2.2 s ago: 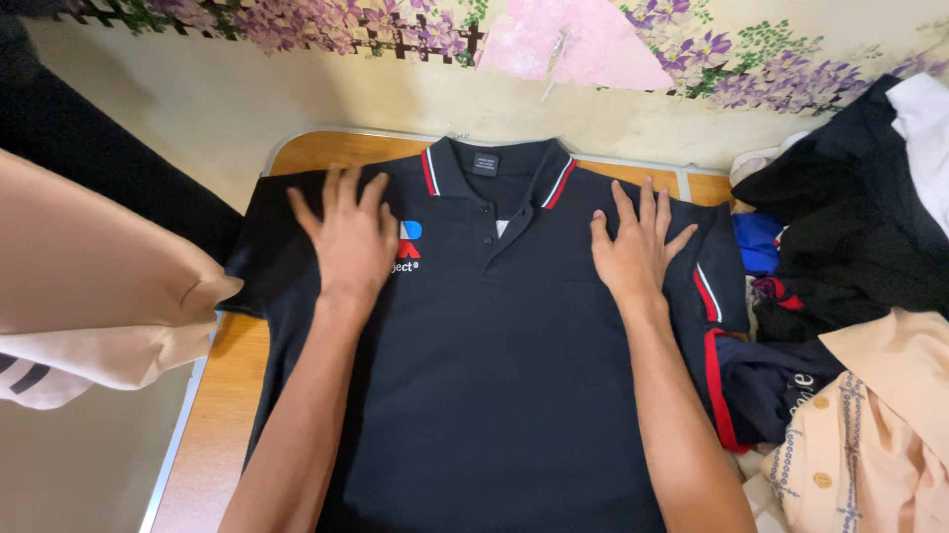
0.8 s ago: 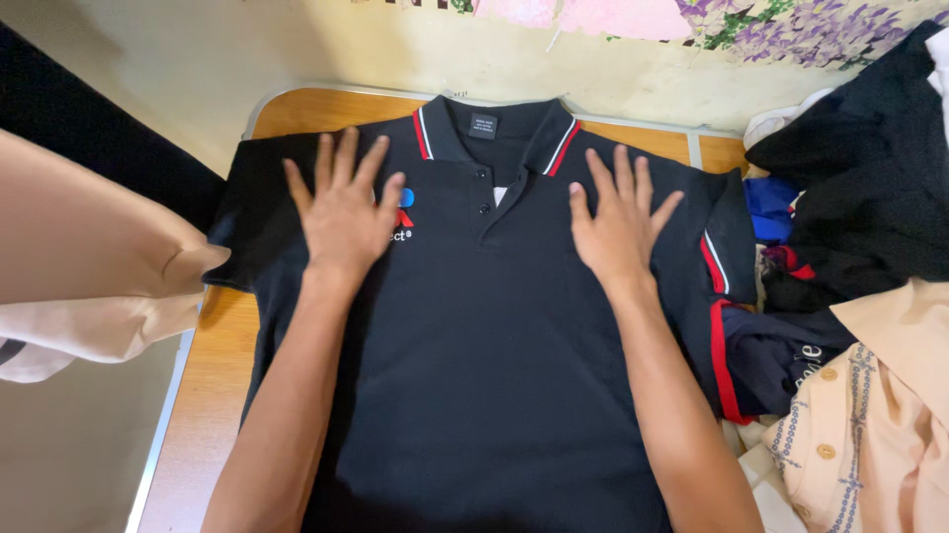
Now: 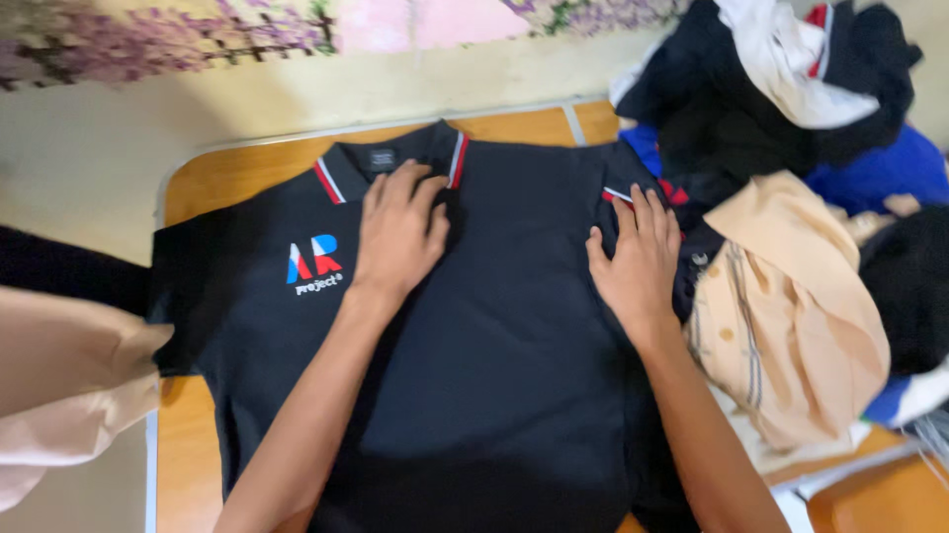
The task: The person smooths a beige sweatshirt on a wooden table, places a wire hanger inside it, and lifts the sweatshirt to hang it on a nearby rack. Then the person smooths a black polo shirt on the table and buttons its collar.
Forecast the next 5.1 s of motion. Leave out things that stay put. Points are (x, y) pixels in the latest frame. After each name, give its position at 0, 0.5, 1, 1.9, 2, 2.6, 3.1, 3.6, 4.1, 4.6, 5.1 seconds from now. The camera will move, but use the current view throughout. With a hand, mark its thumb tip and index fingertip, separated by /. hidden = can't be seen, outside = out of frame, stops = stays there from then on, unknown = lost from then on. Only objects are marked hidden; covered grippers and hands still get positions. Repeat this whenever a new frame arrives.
bunch of wire hangers: (931, 429) (931, 429) (931, 429) (931, 429) outside outside outside outside outside outside (836, 211)
left hand: (440, 211)/(442, 182) (591, 247)/(600, 240) (853, 349)/(888, 349) outside outside outside (941, 457)/(941, 435) outside/(942, 354) outside/(936, 304) outside (771, 185)/(742, 171)
right hand: (594, 233)/(617, 196) (687, 290)/(714, 256) (939, 447)/outside outside outside outside outside outside outside outside (896, 210)/(895, 205)

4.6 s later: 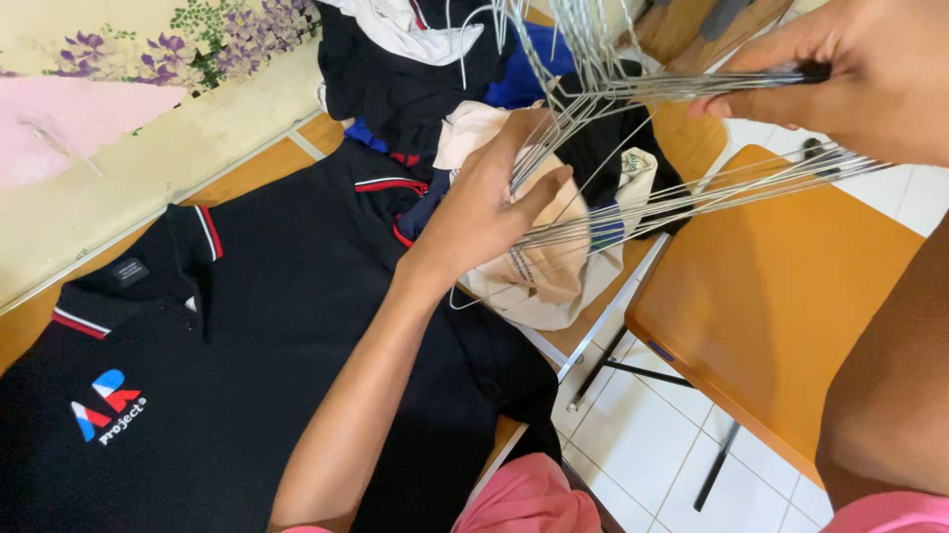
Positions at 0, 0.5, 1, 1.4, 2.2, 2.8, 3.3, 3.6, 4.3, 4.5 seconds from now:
bunch of wire hangers: (623, 148) (378, 180) (230, 218) (201, 192) (229, 213) (281, 136) (531, 106) (544, 115) (369, 174) (369, 174)
left hand: (563, 171)/(553, 121) (348, 181)/(338, 178) (208, 224)/(198, 221) (173, 207)/(165, 200) (211, 227)/(200, 218) (255, 173)/(233, 150) (462, 137)/(462, 128) (476, 136)/(471, 126) (354, 180)/(354, 165) (315, 226)/(313, 209)
right hand: (720, 114)/(703, 104) (453, 143)/(469, 134) (298, 183)/(294, 169) (266, 156)/(254, 145) (272, 190)/(252, 174) (343, 115)/(295, 80) (549, 88)/(553, 53) (541, 115)/(554, 64) (387, 179)/(367, 140) (331, 221)/(309, 191)

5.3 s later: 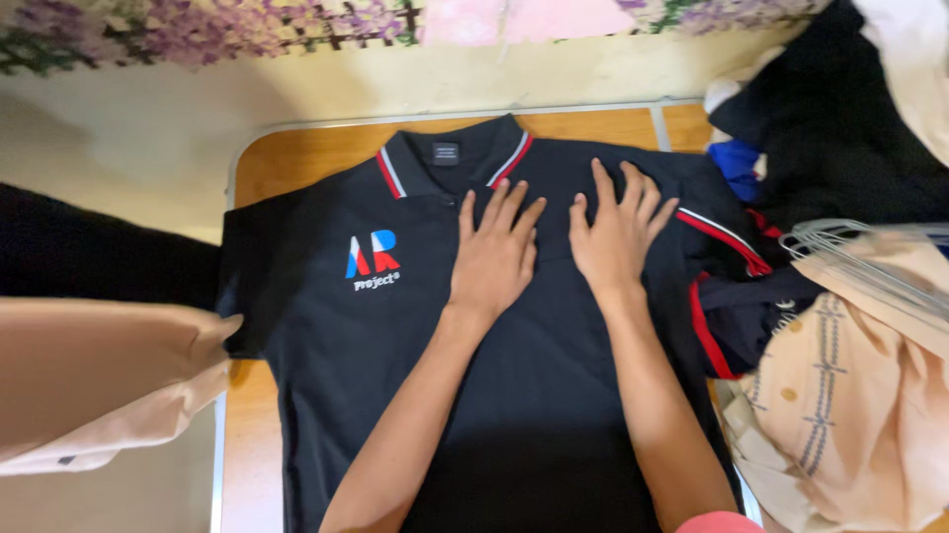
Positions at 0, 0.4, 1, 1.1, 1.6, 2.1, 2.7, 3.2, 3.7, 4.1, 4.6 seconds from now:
black polo shirt with logo: (482, 333) (482, 333) (482, 333) (482, 333) (465, 320) (464, 320) (458, 338) (458, 338) (458, 338) (458, 338) (447, 329)
left hand: (532, 237)/(540, 200) (408, 224)/(389, 204) (347, 229)/(338, 191) (314, 226)/(318, 203) (245, 211)/(226, 181) (290, 214)/(273, 199) (314, 261)/(272, 229) (431, 240)/(431, 199) (434, 234)/(436, 197) (576, 190)/(585, 151) (577, 186)/(585, 147)
right hand: (580, 201)/(597, 164) (577, 205)/(593, 168) (368, 234)/(346, 198) (351, 229)/(333, 190) (365, 201)/(348, 182) (536, 183)/(547, 147) (535, 218)/(543, 175) (452, 208)/(461, 161) (579, 194)/(599, 152) (593, 197)/(606, 154) (663, 208)/(672, 185)

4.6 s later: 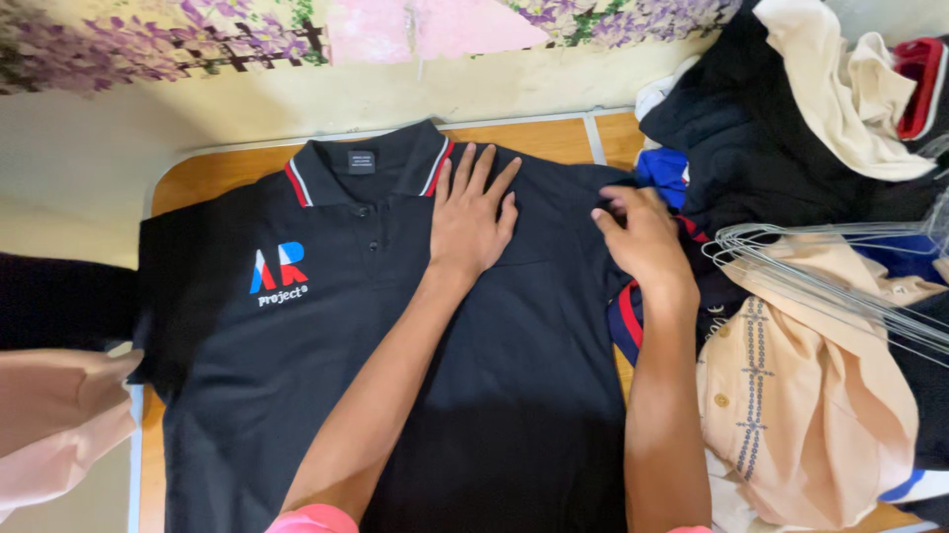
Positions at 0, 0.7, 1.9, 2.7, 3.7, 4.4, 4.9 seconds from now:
left hand: (511, 196)/(516, 158) (501, 203)/(502, 166) (272, 255)/(255, 228) (260, 270)/(242, 239) (211, 251)/(170, 221) (311, 206)/(289, 174) (335, 183)/(318, 145)
right hand: (597, 214)/(606, 190) (561, 180)/(606, 152) (500, 203)/(521, 165) (519, 180)/(566, 146) (357, 220)/(357, 170) (344, 211)/(357, 157) (391, 189)/(413, 142)

